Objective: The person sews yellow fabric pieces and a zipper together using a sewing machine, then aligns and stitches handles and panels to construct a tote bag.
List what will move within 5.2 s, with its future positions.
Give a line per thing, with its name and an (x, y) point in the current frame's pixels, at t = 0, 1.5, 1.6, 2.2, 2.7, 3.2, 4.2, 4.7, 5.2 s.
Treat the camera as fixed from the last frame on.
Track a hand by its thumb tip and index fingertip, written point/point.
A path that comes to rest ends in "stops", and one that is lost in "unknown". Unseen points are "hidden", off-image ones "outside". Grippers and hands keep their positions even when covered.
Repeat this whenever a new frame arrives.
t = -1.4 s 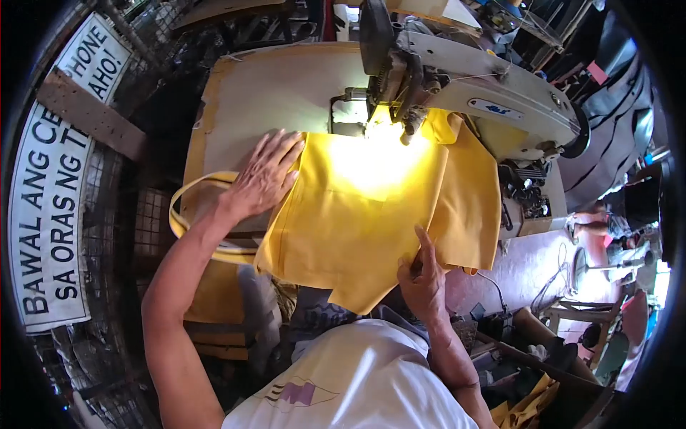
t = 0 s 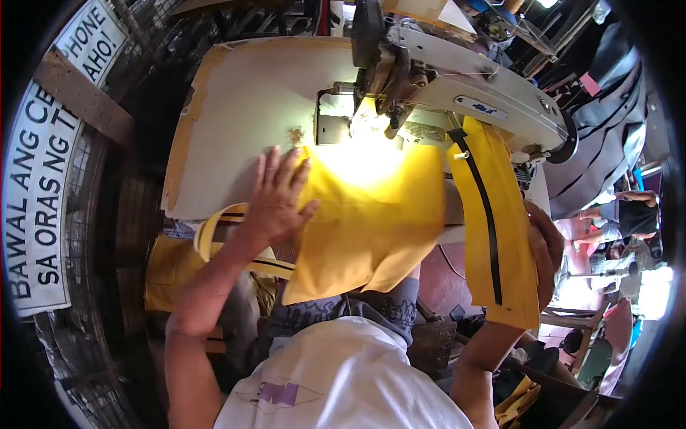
yellow fabric panel with striped handle: (364, 220) (349, 247) (350, 247) (350, 245) (353, 240) (350, 237) (356, 227) (355, 226) (357, 218)
yellow fabric panel with black zipper: (495, 220) (416, 217) (416, 216) (418, 220) (422, 240) (417, 226) (427, 221) (427, 216) (422, 191)
left hand: (316, 200)/(305, 160) (364, 197)/(360, 162) (364, 198)/(362, 162) (359, 179)/(350, 162) (362, 178)/(355, 168) (366, 181)/(352, 160) (365, 174)/(359, 157) (361, 169)/(358, 159) (359, 166)/(356, 159)
right hand: (540, 238)/(533, 213) (446, 184)/(457, 180) (442, 183)/(452, 177) (447, 183)/(458, 175) (458, 212)/(469, 190) (453, 223)/(461, 196) (464, 217)/(466, 198) (463, 214)/(466, 193) (421, 196)/(435, 166)

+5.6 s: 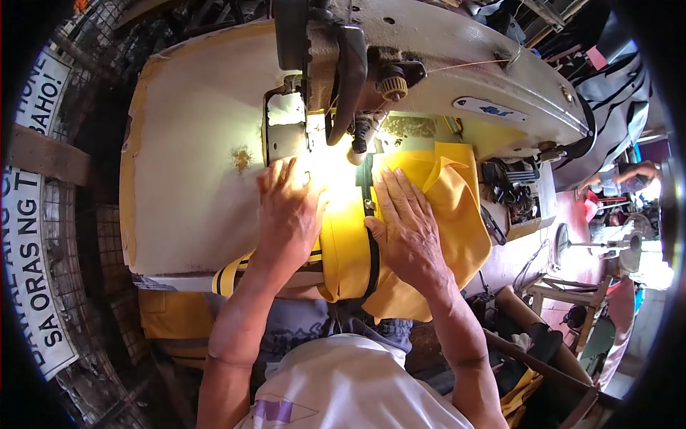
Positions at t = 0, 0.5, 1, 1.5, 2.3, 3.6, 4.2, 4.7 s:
yellow fabric panel with striped handle: (325, 257) (330, 291) (301, 251) (297, 252) (294, 251) (329, 259) stops
yellow fabric panel with black zipper: (413, 225) (427, 232) (417, 246) (416, 241) (415, 240) (424, 239) (422, 233) (422, 233)
left hand: (322, 194)/(317, 185) (351, 212)/(350, 193) (371, 233)/(378, 199) (369, 234)/(382, 203) (373, 236)/(380, 203) (318, 200)/(335, 183) (323, 199)/(328, 171) (323, 225)/(317, 196)
right hand: (369, 219)/(381, 181) (373, 218)/(379, 182) (400, 176)/(402, 149) (391, 159)/(394, 154) (393, 158)/(391, 144) (350, 239)/(344, 217) (352, 236)/(341, 212) (347, 233)/(342, 208)

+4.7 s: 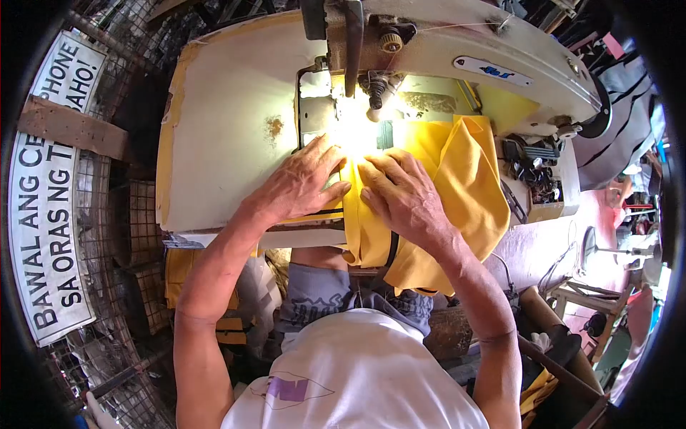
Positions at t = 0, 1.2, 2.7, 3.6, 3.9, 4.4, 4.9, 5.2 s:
yellow fabric panel with striped handle: (350, 214) (350, 215) (344, 208) (341, 189) (341, 193) (341, 201) stops
yellow fabric panel with black zipper: (439, 195) (440, 201) (426, 169) (430, 171) (433, 174) (425, 178) stops
left hand: (347, 184)/(342, 157) (350, 188)/(345, 157) (339, 163)/(338, 133) (328, 146)/(330, 110) (332, 120)/(334, 77) (333, 148)/(335, 122) stops
right hand: (369, 192)/(365, 167) (371, 157)/(373, 145) (359, 182)/(351, 150) (358, 175)/(347, 145) (359, 177)/(346, 145) (355, 170)/(346, 141) stops

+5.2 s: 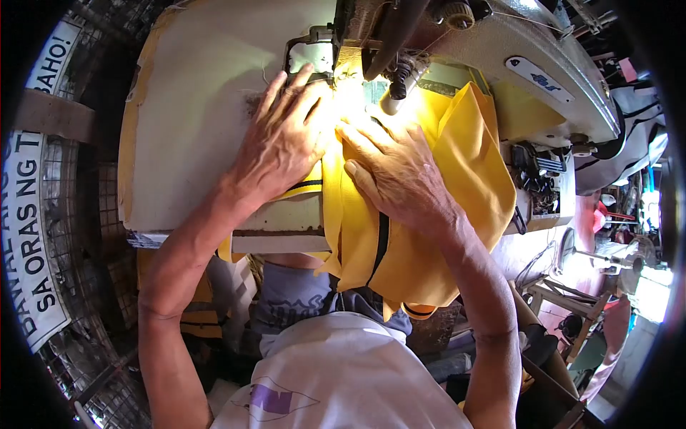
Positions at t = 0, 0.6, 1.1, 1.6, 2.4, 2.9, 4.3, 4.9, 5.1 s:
yellow fabric panel with striped handle: (331, 204) (330, 196) (325, 231) (326, 233) (327, 239) (337, 263) (329, 254) (326, 244) (334, 264)
yellow fabric panel with black zipper: (432, 188) (432, 190) (437, 196) (435, 213) (431, 213) (434, 226) (432, 224) (435, 227) (437, 241)
left hand: (328, 136)/(331, 102) (326, 129)/(327, 96) (321, 171)/(316, 129) (333, 260)/(319, 246) (338, 281)/(327, 266) (337, 289)/(333, 267) (341, 294)/(346, 276) (351, 297)/(348, 283) (367, 311)/(364, 297)
right hand: (352, 163)/(347, 132) (353, 153)/(345, 118) (390, 242)/(398, 194) (367, 277)/(363, 248) (366, 303)/(374, 288) (399, 287)/(401, 278) (371, 303)/(361, 285) (371, 343)/(363, 324) (336, 381)/(321, 368)

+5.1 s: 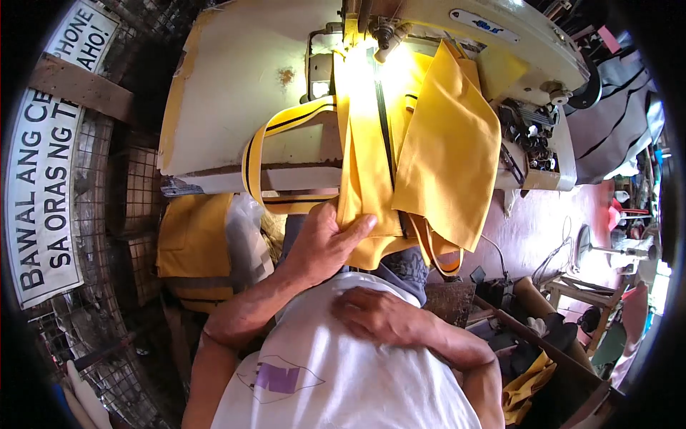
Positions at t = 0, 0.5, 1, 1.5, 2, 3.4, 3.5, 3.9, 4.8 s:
yellow fabric panel with striped handle: (346, 172) (344, 164) (343, 169) (344, 166) (342, 168) (348, 176) (347, 168) (346, 156) (345, 141)
yellow fabric panel with black zipper: (429, 150) (435, 140) (430, 155) (428, 148) (429, 141) (430, 136) (431, 131) (430, 126) (424, 105)
left hand: (375, 217)/(374, 214) (376, 205)/(385, 189) (362, 226)/(366, 218) (361, 225)/(363, 220) (362, 226)/(361, 225) (345, 146)/(345, 117) (345, 143)/(344, 112) (345, 120)/(347, 89) (343, 113)/(348, 90)
right hand: (347, 320)/(333, 303) (380, 277)/(369, 257) (484, 221)/(480, 204) (478, 212)/(473, 200) (369, 158)/(365, 139) (366, 163)/(359, 138) (367, 164)/(358, 137) (370, 168)/(357, 138) (377, 151)/(356, 122)

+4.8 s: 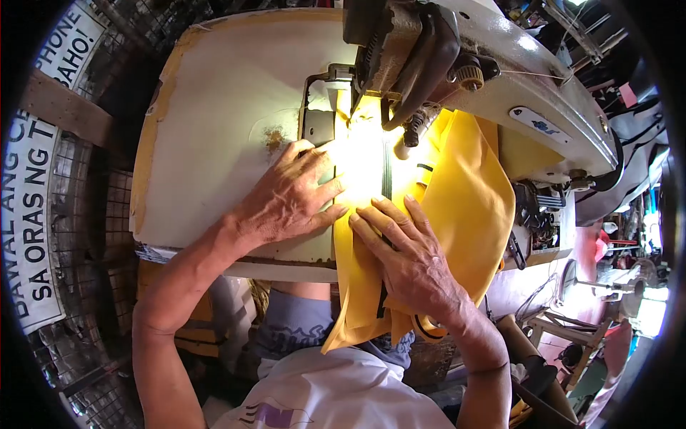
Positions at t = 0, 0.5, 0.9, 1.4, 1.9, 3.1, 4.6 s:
yellow fabric panel with striped handle: (343, 247) (342, 233) (342, 218) (339, 219) (347, 212) (347, 237) (344, 208)
yellow fabric panel with black zipper: (442, 209) (444, 204) (442, 200) (440, 195) (442, 193) (446, 200) (446, 201)
left hand: (343, 206)/(351, 176) (338, 191)/(348, 172) (338, 179)/(347, 160) (337, 174)/(346, 157) (338, 169)/(345, 148) (340, 264)/(335, 231) (344, 289)/(357, 261)
right hand: (378, 255)/(358, 220) (375, 229)/(358, 193) (379, 210)/(359, 178) (389, 204)/(364, 162) (388, 173)/(365, 146) (393, 263)/(387, 242) (379, 277)/(373, 253)

